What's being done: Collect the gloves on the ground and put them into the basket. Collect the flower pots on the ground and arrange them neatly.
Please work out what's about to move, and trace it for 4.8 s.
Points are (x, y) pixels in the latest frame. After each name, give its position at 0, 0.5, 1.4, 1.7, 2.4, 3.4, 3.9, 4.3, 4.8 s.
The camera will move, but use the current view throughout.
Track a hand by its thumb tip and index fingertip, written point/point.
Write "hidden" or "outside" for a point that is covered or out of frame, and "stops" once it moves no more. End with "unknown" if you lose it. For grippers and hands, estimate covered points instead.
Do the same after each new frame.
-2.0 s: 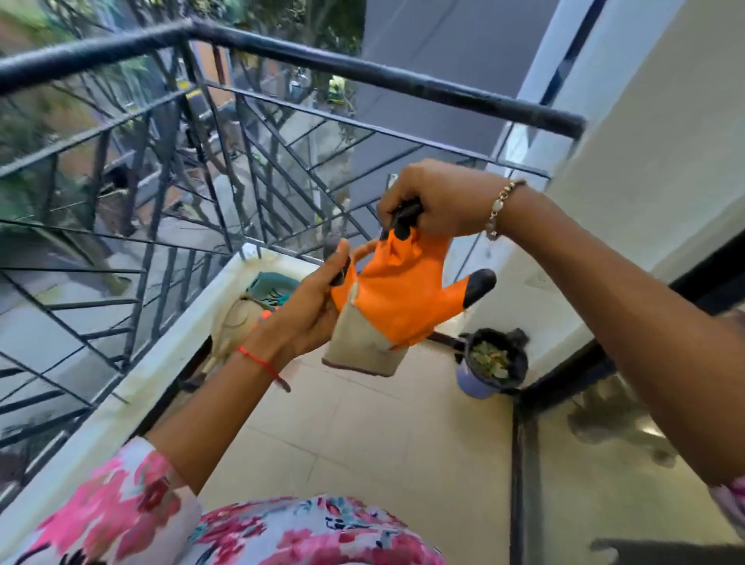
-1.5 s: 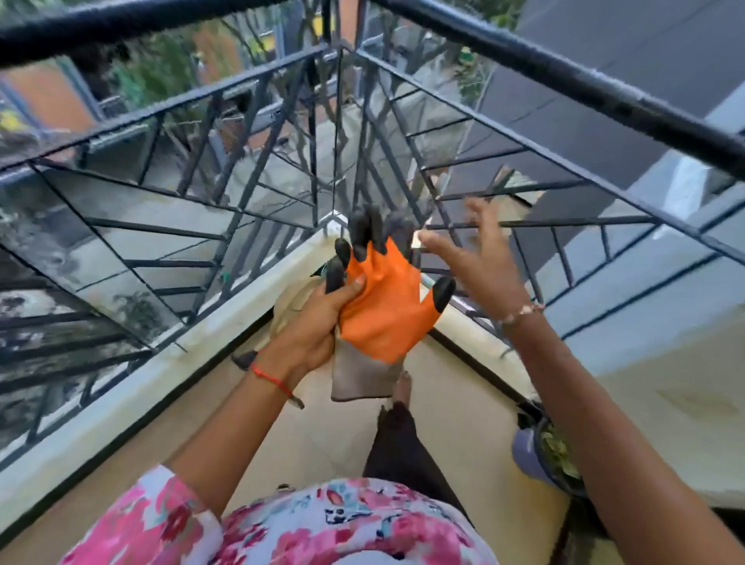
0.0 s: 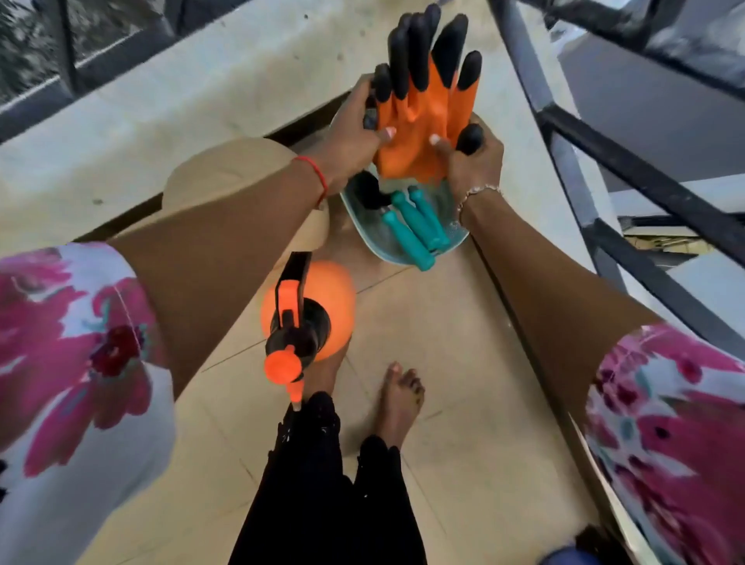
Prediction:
orange and black gloves: (424, 107) (412, 113) (415, 128) stops
orange pump spray bottle: (309, 312) (309, 312) (296, 323) (289, 322) (300, 317) stops
left hand: (393, 135)/(390, 92) (386, 144)/(383, 95) (279, 370)/(261, 347) (257, 359)/(237, 336) outside outside outside outside outside
right hand: (434, 143)/(444, 123) (441, 145)/(473, 108) (314, 321)/(293, 300) (307, 335)/(295, 306) (105, 535)/(120, 493) outside outside outside outside

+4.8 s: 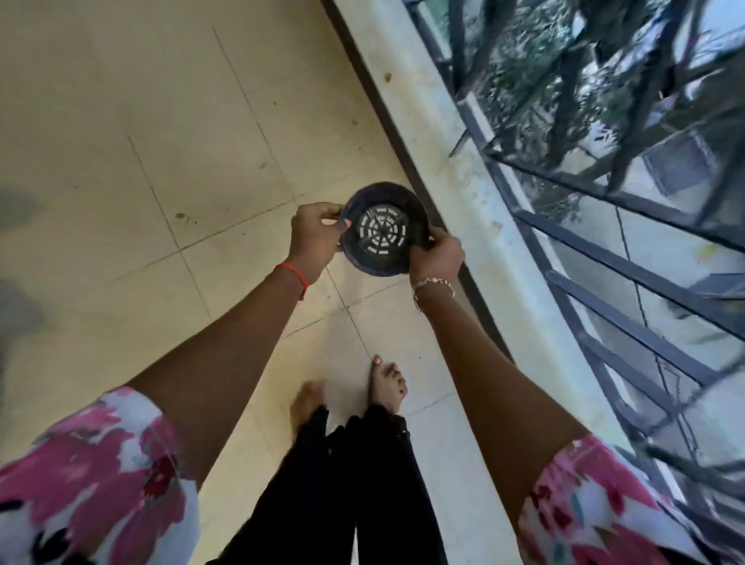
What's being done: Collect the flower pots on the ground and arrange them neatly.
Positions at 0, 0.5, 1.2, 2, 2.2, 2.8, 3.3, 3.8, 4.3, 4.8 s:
small black plastic flower pot: (383, 228) outside outside outside outside outside hidden hidden hidden hidden
left hand: (345, 216)/(349, 208) outside outside outside outside outside outside outside outside outside
right hand: (420, 245)/(420, 227) outside outside outside outside outside outside outside outside outside

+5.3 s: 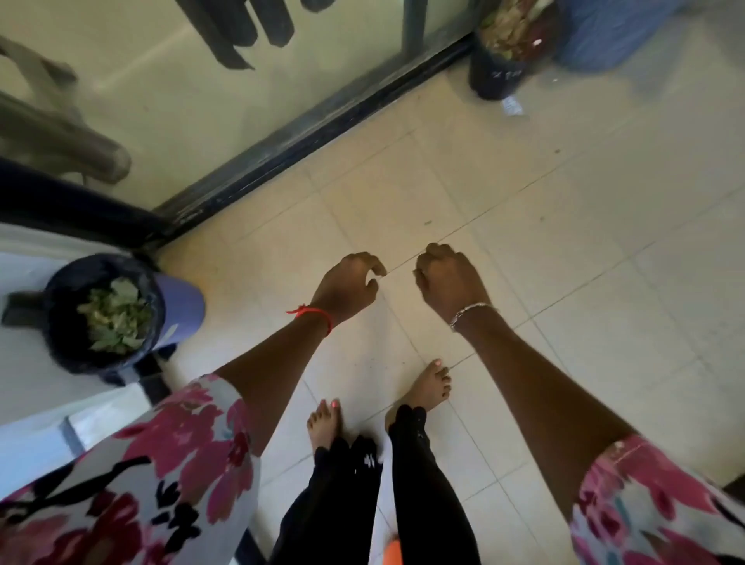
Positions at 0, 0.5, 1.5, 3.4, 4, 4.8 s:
left hand: (370, 279)/(383, 271) outside unknown
right hand: (422, 265)/(423, 262) outside unknown

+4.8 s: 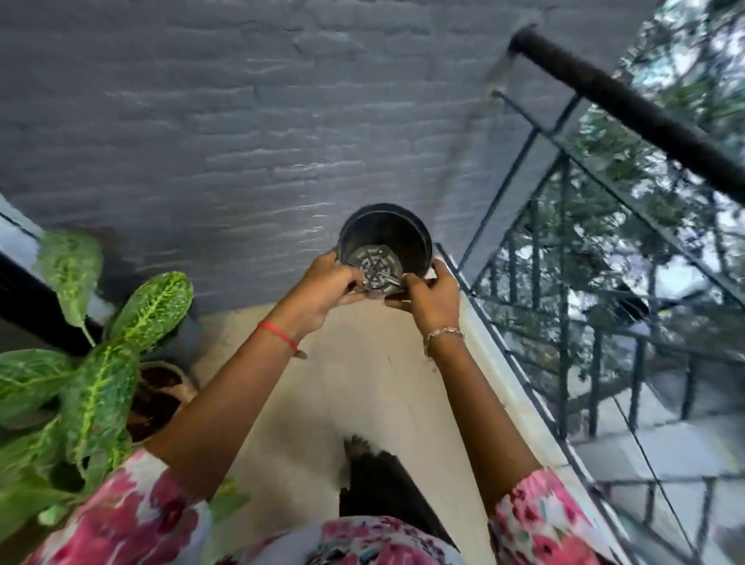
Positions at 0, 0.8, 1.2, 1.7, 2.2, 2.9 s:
small black plastic flower pot: (384, 248) hidden hidden hidden hidden outside
left hand: (363, 280)/(366, 254) outside unknown
right hand: (404, 276)/(411, 262) outside unknown

